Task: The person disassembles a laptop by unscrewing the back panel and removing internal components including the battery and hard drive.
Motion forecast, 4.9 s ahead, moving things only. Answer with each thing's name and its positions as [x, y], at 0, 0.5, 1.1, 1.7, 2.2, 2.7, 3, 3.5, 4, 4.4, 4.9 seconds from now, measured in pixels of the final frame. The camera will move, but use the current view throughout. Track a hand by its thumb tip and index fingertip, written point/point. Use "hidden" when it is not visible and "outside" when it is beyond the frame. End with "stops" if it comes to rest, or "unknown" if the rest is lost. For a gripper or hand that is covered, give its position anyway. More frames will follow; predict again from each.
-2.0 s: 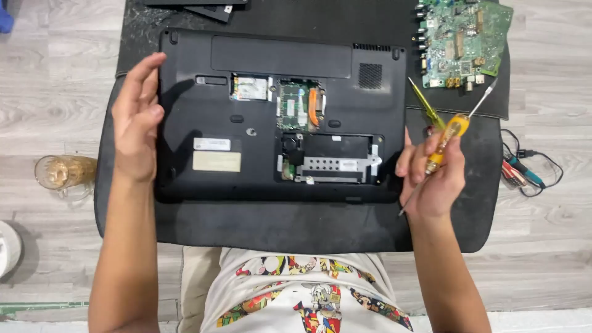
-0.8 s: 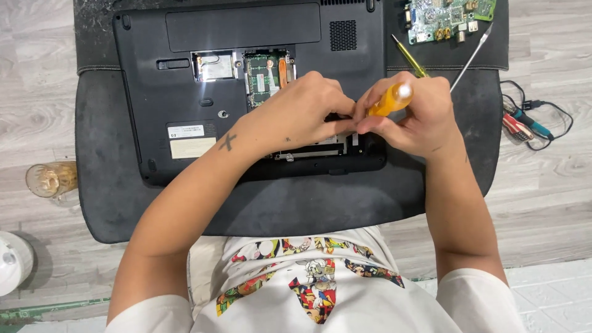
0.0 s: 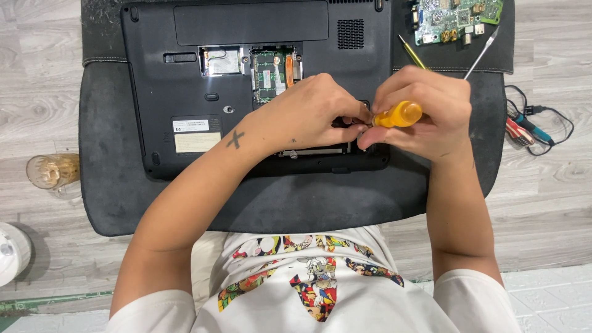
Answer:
orange-handled screwdriver: [392, 117] [388, 117] [382, 112] [384, 119] [386, 124] [382, 113] [385, 109] [389, 105] [434, 89] [449, 78] [441, 74]
left hand: [363, 129]/[364, 129] [362, 132]/[364, 130] [369, 130]/[361, 122] [380, 137]/[350, 128] [384, 142]/[356, 128] [378, 135]/[353, 120] [370, 131]/[359, 126] [367, 130]/[369, 124] [354, 125]/[355, 131] [352, 110]/[353, 106] unknown
right hand: [352, 134]/[377, 113] [361, 138]/[361, 106] [361, 133]/[370, 107] [361, 140]/[367, 109] [363, 151]/[371, 113] [361, 150]/[371, 104] [378, 126]/[372, 89] [391, 108]/[380, 96] [420, 95]/[422, 76] [440, 80]/[437, 67] [428, 81]/[430, 65]

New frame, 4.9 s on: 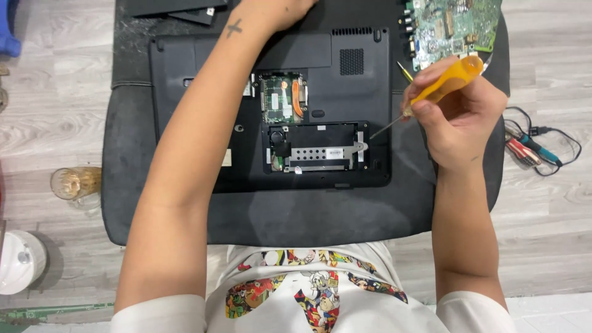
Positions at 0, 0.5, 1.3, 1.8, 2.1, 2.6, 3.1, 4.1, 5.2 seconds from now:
orange-handled screwdriver: [430, 93] [413, 92] [284, 98] [287, 101] [287, 102] [282, 109] [283, 115] [276, 106] [281, 104]
right hand: [417, 99]/[420, 85] [397, 97]/[408, 85] [265, 130]/[283, 99] [265, 134]/[288, 100] [261, 136]/[293, 102] [260, 137]/[285, 106] [265, 134]/[261, 109] [286, 100]/[271, 55] [270, 127]/[273, 89]

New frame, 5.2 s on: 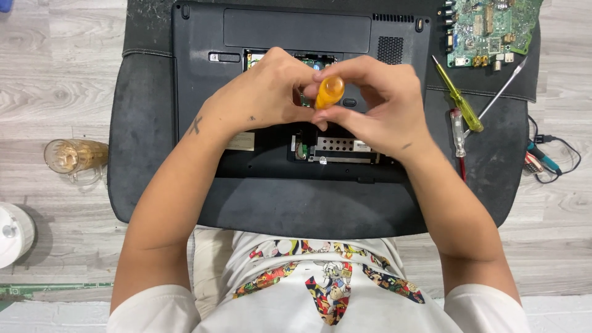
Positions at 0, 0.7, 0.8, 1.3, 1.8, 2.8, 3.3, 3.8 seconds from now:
orange-handled screwdriver: [327, 94] [322, 98] [320, 95] [321, 97] [321, 96] [324, 99] [333, 92] [343, 80]
left hand: [327, 120]/[311, 111] [320, 123]/[283, 99] [319, 123]/[301, 109] [318, 119]/[291, 116] [323, 124]/[295, 111] [314, 114]/[313, 117] [327, 129]/[302, 110] [314, 123]/[319, 109]
right hand: [312, 118]/[321, 77] [321, 106]/[305, 78] [324, 105]/[311, 60] [325, 103]/[316, 52] [322, 101]/[322, 54] [312, 121]/[312, 85] [314, 109]/[334, 51] [333, 82]/[338, 47]

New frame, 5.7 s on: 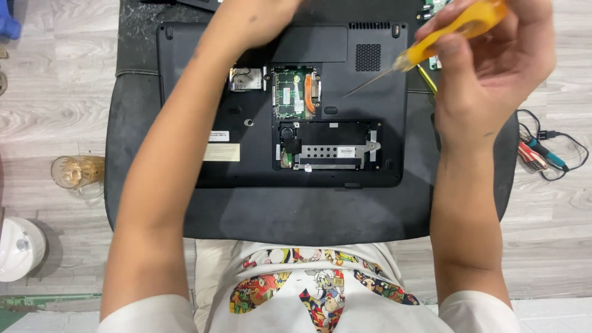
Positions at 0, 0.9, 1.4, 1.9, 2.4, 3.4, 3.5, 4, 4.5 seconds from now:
orange-handled screwdriver: [427, 46] [299, 140] [298, 150] [293, 164] [293, 172] [292, 155] [292, 156] [297, 150] [319, 151]
right hand: [445, 31]/outside [285, 156]/[289, 123] [283, 161]/[285, 136] [275, 175]/[274, 151] [281, 189]/[271, 168] [291, 168]/[283, 134] [285, 179]/[280, 142] [287, 169]/[278, 133] [297, 165]/[296, 103]

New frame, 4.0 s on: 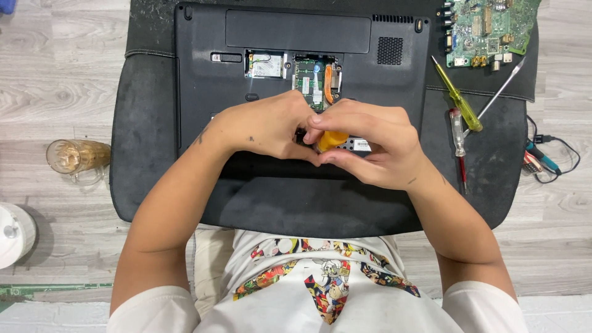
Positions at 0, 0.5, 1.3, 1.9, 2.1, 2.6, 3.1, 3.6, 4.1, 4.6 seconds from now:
orange-handled screwdriver: [331, 140] [355, 142] [448, 87] [454, 88] [455, 88] [498, 82] [481, 71] [424, 65] [376, 76] [409, 85]
left hand: [324, 166]/[309, 148] [327, 163]/[320, 149] [302, 153]/[304, 160] [309, 155]/[297, 155] [310, 153]/[300, 157] [307, 114]/[304, 113] [351, 11]/[343, 8] [329, 49]/[322, 47] [320, 87]/[322, 83] [334, 121]/[340, 116]
right hand: [318, 159]/[315, 121] [328, 156]/[337, 91] [488, 18]/outside [489, 15]/outside [491, 13]/[491, 3] [553, 3]/[555, 3] [513, 19]/[521, 24] [416, 47]/[417, 18] [372, 80]/[373, 57] [384, 104]/[405, 73]

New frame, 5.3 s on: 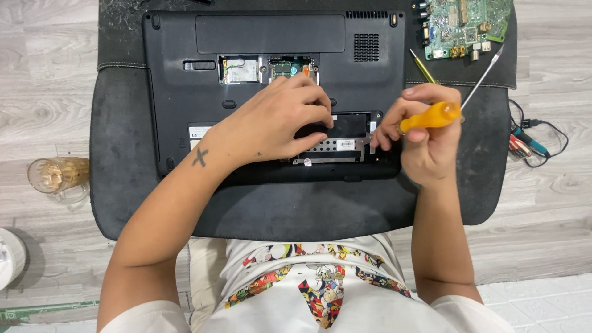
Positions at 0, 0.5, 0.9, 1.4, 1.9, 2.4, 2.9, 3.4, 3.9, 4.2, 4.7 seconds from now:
orange-handled screwdriver: [421, 120] [418, 119] [411, 118] [397, 116] [396, 119] [391, 127] [404, 132] [422, 123] [478, 134] [436, 135] [432, 137]
left hand: [325, 138]/[323, 129] [324, 141]/[323, 130] [323, 144]/[323, 130] [306, 187]/[342, 112] [304, 187]/[344, 104] [306, 185]/[344, 105] [308, 183]/[347, 100] [308, 183]/[348, 101] [294, 153]/[312, 127] [291, 152]/[303, 125] [296, 152]/[303, 123]
right hand: [417, 133]/[414, 101] [415, 131]/[410, 103] [408, 130]/[398, 100] [389, 126]/[383, 102] [391, 129]/[385, 106] [383, 139]/[374, 112] [390, 143]/[384, 131] [404, 137]/[401, 123] [468, 135]/[460, 129] [416, 137]/[423, 140] [419, 143]/[422, 140]

